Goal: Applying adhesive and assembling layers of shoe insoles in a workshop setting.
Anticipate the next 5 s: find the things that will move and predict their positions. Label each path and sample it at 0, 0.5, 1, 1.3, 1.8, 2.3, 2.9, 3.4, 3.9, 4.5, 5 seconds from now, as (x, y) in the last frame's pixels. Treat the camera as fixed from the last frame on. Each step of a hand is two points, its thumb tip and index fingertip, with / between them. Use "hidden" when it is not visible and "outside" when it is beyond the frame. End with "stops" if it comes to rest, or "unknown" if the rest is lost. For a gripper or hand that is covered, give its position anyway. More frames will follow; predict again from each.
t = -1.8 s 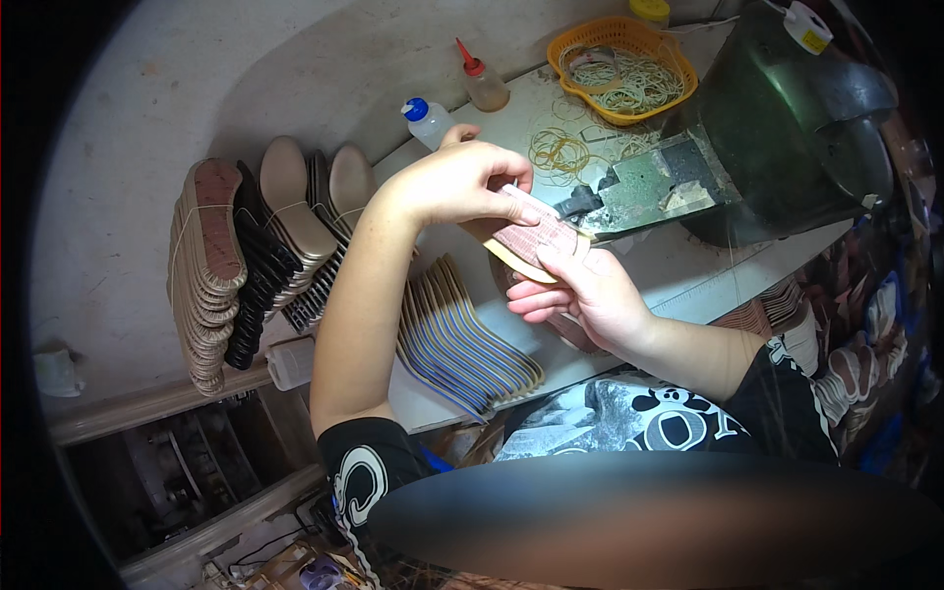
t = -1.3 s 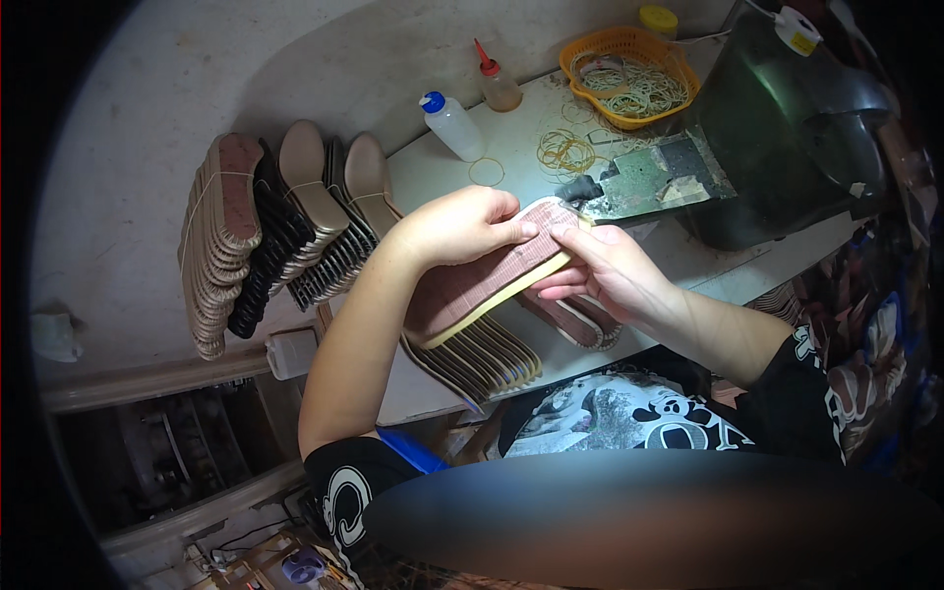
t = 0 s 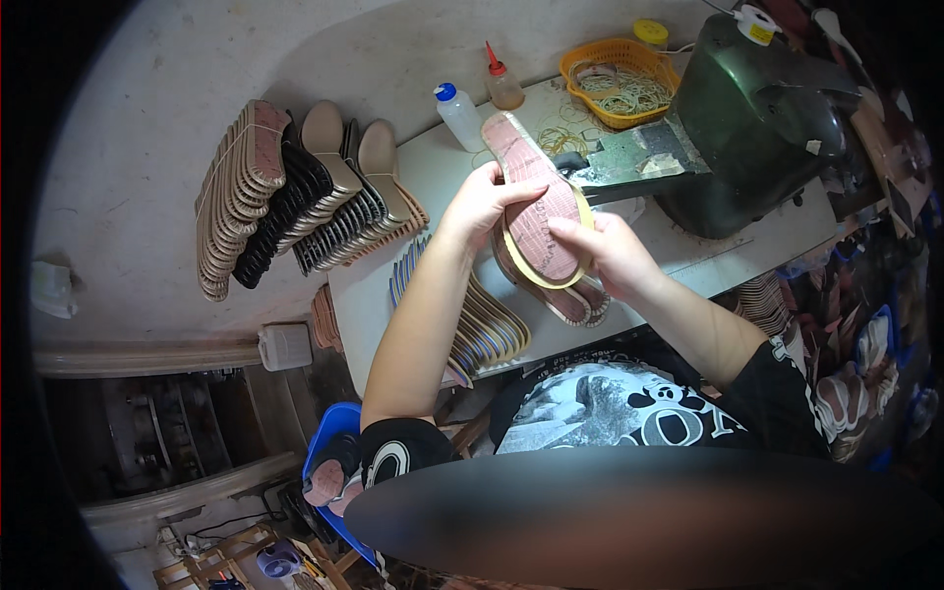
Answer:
pink insole with cream edge wrap: (537, 206) (527, 195) (515, 182) (501, 220) (559, 244) (555, 219) (523, 271) (548, 273) stops
pink insole with cream edge wrap: hidden hidden hidden hidden hidden hidden hidden (491, 288) (496, 272) (527, 310) (535, 257)
left hand: (545, 184)/(539, 172) (527, 169)/(513, 124) (526, 183)/(502, 166) (525, 202)/(489, 212) (547, 204)/(525, 249) (533, 186)/(505, 217) (444, 263)/(419, 254) (442, 313)/(391, 309) (438, 306)/(380, 307) (503, 298)/(514, 261) (505, 227)/(494, 208)
right hand: (557, 232)/(543, 229) (544, 227)/(529, 237) (552, 194)/(531, 218) (547, 201)/(530, 219) (543, 258)/(537, 235) (603, 274)/(592, 281) (562, 316)/(570, 319) (491, 296)/(491, 294) (516, 292)/(509, 282) (551, 350)/(525, 325) (552, 245)/(553, 259)

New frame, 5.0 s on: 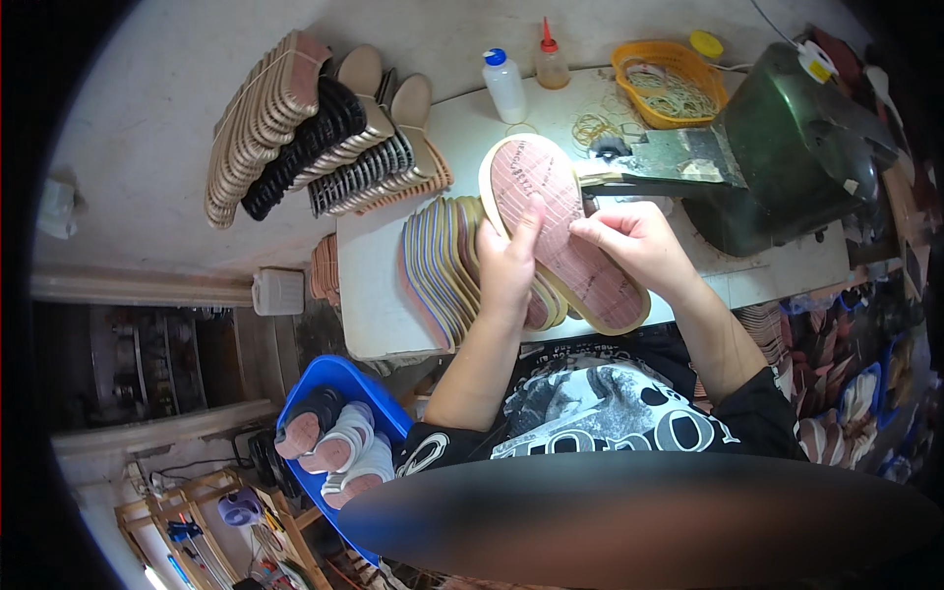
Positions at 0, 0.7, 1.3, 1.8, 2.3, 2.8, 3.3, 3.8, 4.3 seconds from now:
pink insole with cream edge wrap: (561, 236) (584, 190) (567, 174) (536, 180) (585, 249) (582, 201) (571, 181) (564, 170) (528, 195)
left hand: (536, 199)/(525, 180) (553, 120)/(557, 118) (573, 161)/(564, 145) (567, 167)/(546, 165) (585, 174)/(567, 209) (558, 133)/(530, 159) (568, 160)/(544, 148) (563, 158)/(560, 138) (550, 174)/(522, 163)
right hand: (581, 226)/(577, 242) (611, 246)/(588, 264) (590, 178)/(561, 194) (595, 166)/(564, 191) (600, 203)/(584, 216) (595, 224)/(583, 219) (579, 228)/(566, 235) (588, 185)/(569, 198) (587, 175)/(566, 191)

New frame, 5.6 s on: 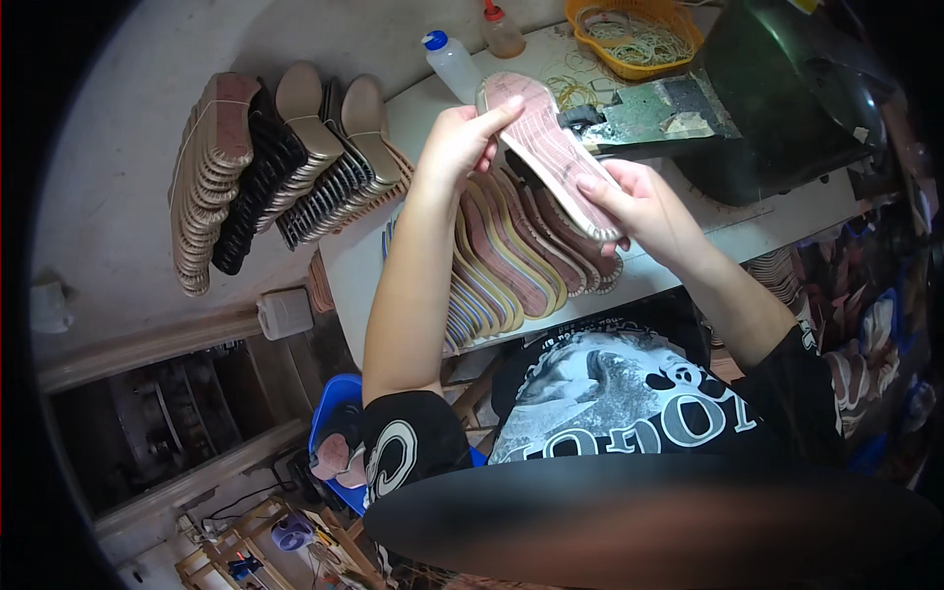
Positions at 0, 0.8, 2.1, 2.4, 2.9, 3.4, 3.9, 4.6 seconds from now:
pink insole with cream edge wrap: (549, 156) (528, 240) (511, 224) stops
pink insole with cream edge wrap: hidden hidden (524, 253) (486, 225) (538, 243) (552, 199) (565, 158) (543, 162)
left hand: (518, 102)/(503, 132) (519, 291)/(511, 260) (528, 240)/(519, 223) (432, 204)/(429, 189) (521, 195)/(511, 169) (505, 144)/(505, 133) (521, 99)/(531, 98) (546, 143)/(526, 127)
right hand: (583, 178)/(574, 197) (558, 275)/(566, 266) (553, 275)/(540, 240) (567, 277)/(545, 254) (553, 237)/(556, 246) (569, 177)/(564, 193) (611, 214)/(589, 230) (572, 164)/(548, 177)

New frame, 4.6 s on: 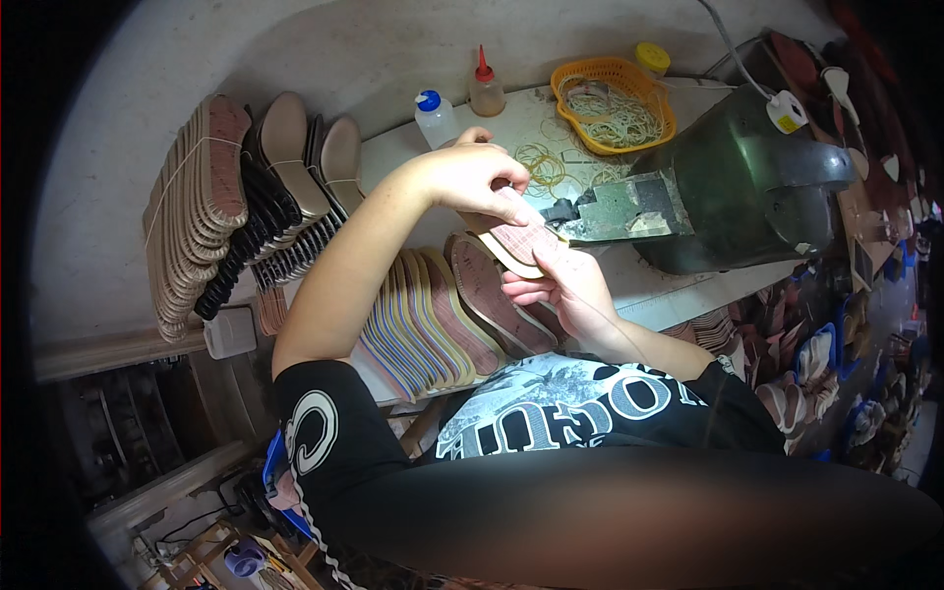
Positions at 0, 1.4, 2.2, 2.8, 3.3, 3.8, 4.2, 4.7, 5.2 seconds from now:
pink insole with cream edge wrap: (516, 239) (554, 317) (507, 249) (501, 238) (494, 317) (562, 339) (555, 288) (469, 357) (482, 350)
left hand: (522, 223)/(504, 201) (521, 195)/(484, 228) (518, 215)/(497, 152) (504, 214)/(477, 189) (508, 242)/(474, 239) (530, 259)/(512, 280) (519, 228)/(500, 253) (416, 248)/(429, 252) (487, 326)/(467, 325)
right hand: (545, 247)/(519, 253) (561, 295)/(547, 286) (534, 273)/(520, 277) (543, 236)/(519, 243) (539, 239)/(524, 248) (546, 276)/(534, 261) (572, 300)/(557, 303) (516, 315)/(519, 321) (525, 316)/(530, 298)

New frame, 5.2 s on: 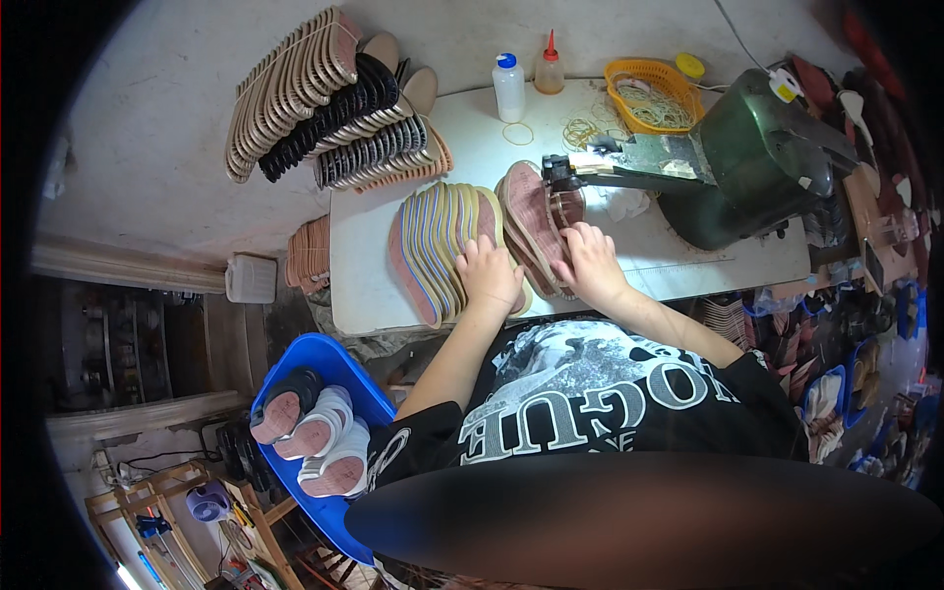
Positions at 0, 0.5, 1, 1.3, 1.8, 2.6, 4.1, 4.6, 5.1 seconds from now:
pink insole with cream edge wrap: (534, 224) (551, 241) stops
pink insole with cream edge wrap: (497, 236) (494, 240) (518, 236) (532, 195) (585, 149) (594, 162) (589, 125) (551, 177) (639, 197)
left hand: (522, 270)/(503, 266) (510, 271)/(502, 275) (483, 253)/(471, 249) (492, 181)/(501, 172) (559, 169)/(559, 159) (547, 132)/(551, 131) (560, 159)/(540, 152) (554, 173)/(529, 184) (580, 167)/(552, 199)
right hand: (562, 255)/(569, 238) (525, 279)/(525, 276) (525, 260)/(515, 248) (560, 228)/(541, 217) (585, 231)/(571, 230) (598, 242)/(579, 241) (586, 175)/(562, 182) (588, 164)/(565, 174) (610, 249)/(594, 242)

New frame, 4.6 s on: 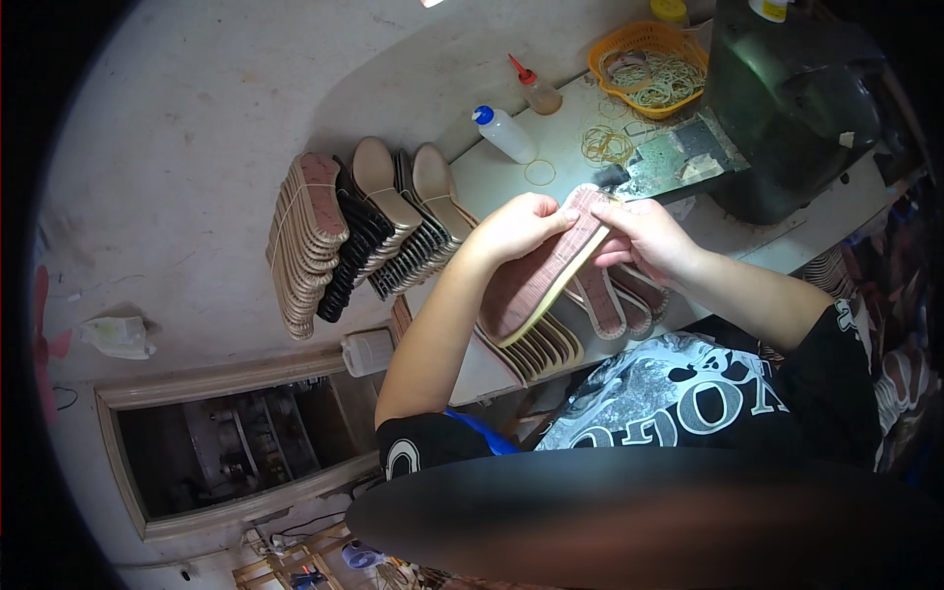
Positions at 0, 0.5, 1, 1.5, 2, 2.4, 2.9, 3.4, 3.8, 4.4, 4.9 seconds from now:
pink insole with cream edge wrap: (546, 268) (634, 266) (585, 224) (578, 216) (565, 208) (552, 235) (601, 266) (612, 244) (586, 220) (550, 285) (557, 275)
left hand: (575, 219)/(557, 238) (595, 207)/(580, 252) (559, 184)/(550, 194) (581, 198)/(567, 185) (564, 194)/(554, 178) (558, 220)/(532, 215) (585, 218)/(580, 247) (589, 221)/(572, 244) (558, 182)/(551, 211) (555, 283)/(540, 258) (582, 285)/(585, 274)
right hand: (599, 204)/(584, 221) (647, 296)/(634, 285) (607, 245)/(593, 239) (594, 261)/(584, 270) (595, 217)/(579, 240) (598, 204)/(579, 231) (592, 267)/(591, 235) (637, 281)/(634, 281) (614, 259)/(610, 263) (597, 283)/(597, 272) (607, 277)/(622, 272)

